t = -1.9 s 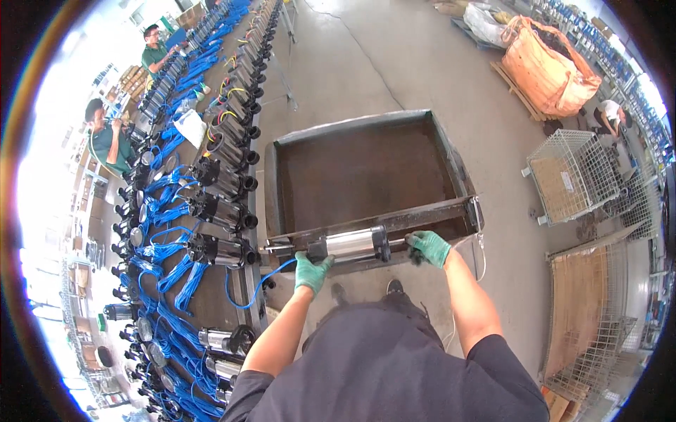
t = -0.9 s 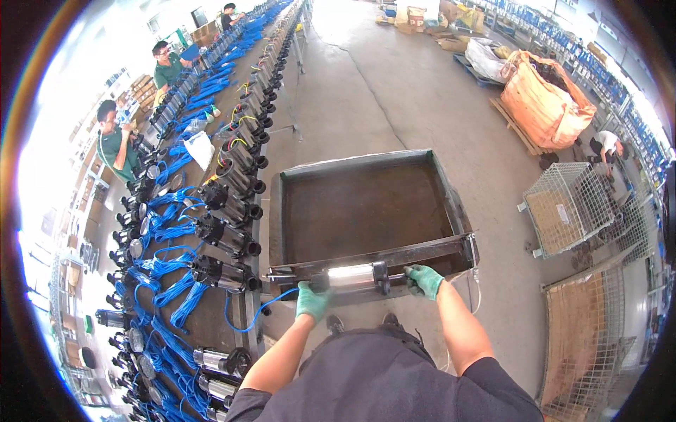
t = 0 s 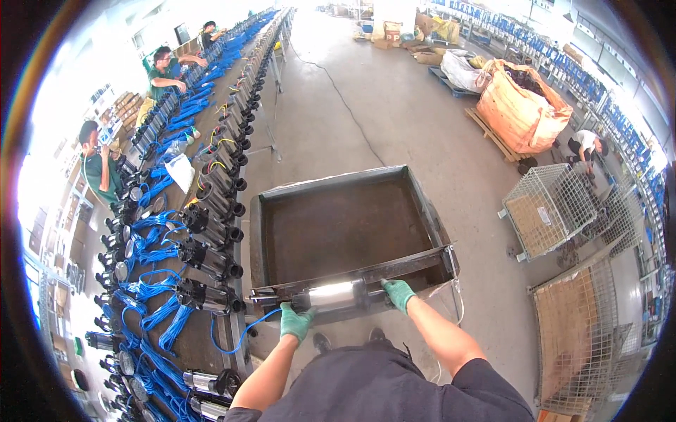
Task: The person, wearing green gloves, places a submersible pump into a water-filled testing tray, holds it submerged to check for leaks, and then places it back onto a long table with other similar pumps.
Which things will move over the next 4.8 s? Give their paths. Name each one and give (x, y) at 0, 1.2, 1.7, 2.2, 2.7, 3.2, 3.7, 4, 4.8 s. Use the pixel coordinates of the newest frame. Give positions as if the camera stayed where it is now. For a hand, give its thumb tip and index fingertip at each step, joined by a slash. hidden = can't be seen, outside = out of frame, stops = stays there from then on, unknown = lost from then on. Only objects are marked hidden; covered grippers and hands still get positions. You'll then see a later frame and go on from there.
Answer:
metal air inflator with hose: (453, 263) (453, 263) (453, 263) (449, 254) (415, 287) (399, 293) (399, 293) (402, 293) (447, 256)
metal air valve stem: (376, 292) (373, 293) (376, 291) (377, 294) (378, 291) (378, 293) (378, 292) (379, 292) (391, 288)
right hand: (380, 282)/(379, 286) (378, 281)/(378, 292) (388, 280)/(392, 285) (444, 258)/(457, 249) (411, 274)/(407, 281) (394, 280)/(390, 285) (395, 278)/(392, 284) (399, 282)/(395, 284) (443, 243)/(452, 238)

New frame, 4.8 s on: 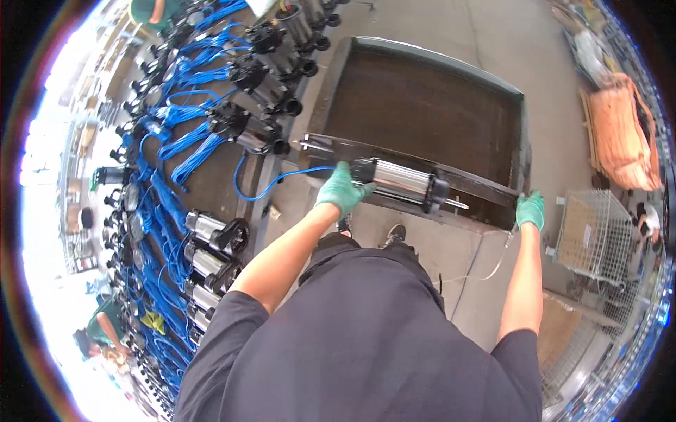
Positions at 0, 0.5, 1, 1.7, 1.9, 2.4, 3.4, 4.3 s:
metal air valve stem: (315, 147) (304, 147) (323, 162) (332, 166) stops
left hand: (364, 185)/(350, 175) (306, 139)/(307, 141) (307, 159)/(308, 159) (319, 157)/(320, 160) (323, 152)/(331, 161) (333, 171)/(329, 169) (332, 175)/(330, 170) (330, 165)/(329, 172)
right hand: (522, 193)/(531, 194) (434, 163)/(438, 165) (438, 166)/(441, 168) stops

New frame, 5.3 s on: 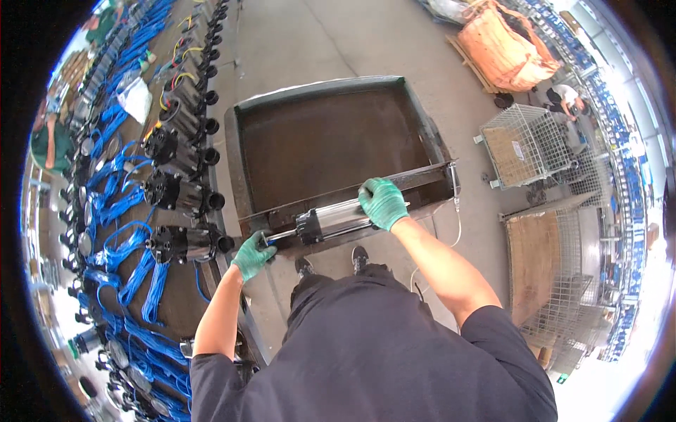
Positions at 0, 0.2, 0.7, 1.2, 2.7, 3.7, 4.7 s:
steel submersible pump with blue cable: (339, 218) (343, 219) (340, 219) (339, 221) (341, 218) (366, 214) (338, 219)
metal air inflator with hose: (454, 180) (454, 180) (454, 180) (454, 180) (454, 180) (345, 212) (256, 258)
left hand: (275, 247)/(272, 235) (274, 243)/(263, 241) (268, 240)/(266, 232) (270, 249)/(267, 236) (268, 241)/(261, 237) (346, 216)/(331, 195) (251, 229)/(259, 240)
right hand: (363, 189)/(367, 191) (363, 189)/(367, 191) (360, 189)/(364, 191) (359, 193)/(363, 195) (357, 190)/(362, 190) (353, 245)/(350, 230) (359, 199)/(360, 197)

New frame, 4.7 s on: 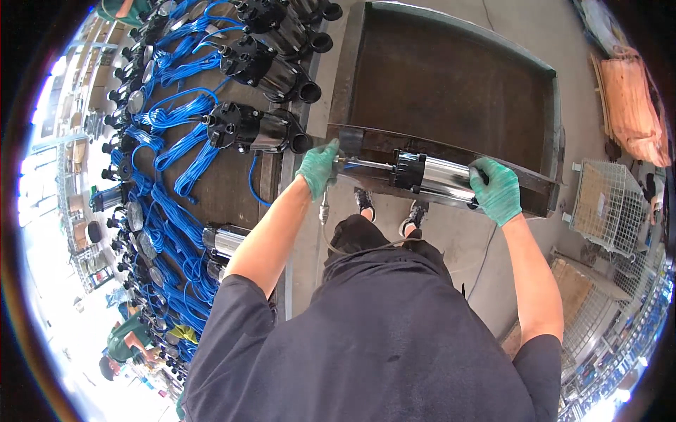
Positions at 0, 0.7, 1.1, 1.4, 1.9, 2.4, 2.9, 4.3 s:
steel submersible pump with blue cable: (443, 178) (443, 179) (451, 180) (451, 180) (451, 180) (447, 181) (487, 181) (448, 106)
metal air inflator with hose: (331, 174) (331, 174) (402, 184) (523, 192) (548, 197) (555, 195) stops
metal air valve stem: (369, 164) (369, 163) (383, 174) (399, 187) (399, 187) (379, 187) (402, 175) (403, 86)
left hand: (337, 139)/(341, 154) (337, 142)/(342, 154) (373, 118)/(388, 130) (434, 160)/(432, 150) (315, 185)/(302, 174) (310, 194)/(299, 175) (306, 224)/(304, 213) (384, 111)/(376, 115)
right hand: (473, 170)/(474, 168) (472, 171)/(474, 168) (442, 211)/(448, 187) (519, 229)/(527, 220) (539, 214)/(545, 213) (483, 184)/(486, 169) (531, 178)/(530, 171) (473, 106)/(471, 99)

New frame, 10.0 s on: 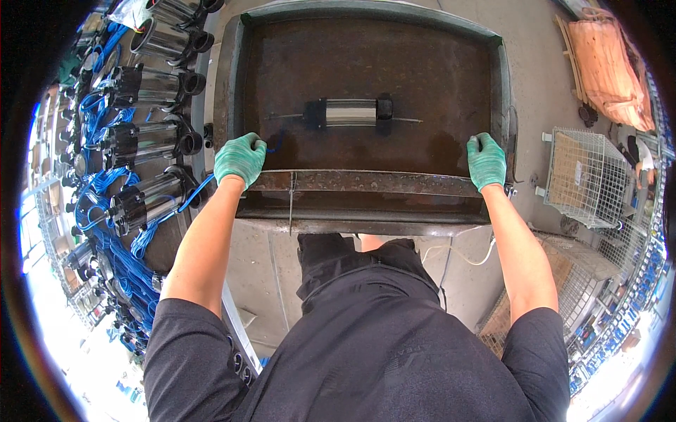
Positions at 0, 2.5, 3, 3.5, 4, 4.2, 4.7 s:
steel submersible pump with blue cable: hidden (341, 115) (341, 112) (357, 125) (311, 215) (315, 230) (326, 211)
metal air valve stem: hidden (284, 117) (286, 117) (283, 127) (212, 205) (225, 226) (241, 213)
right hand: (473, 138)/(477, 139) (403, 110)/(415, 100) (386, 107)/(403, 86) (420, 109)/(425, 79) (397, 183)/(399, 171) (382, 201)/(385, 191) (370, 204)/(374, 188)

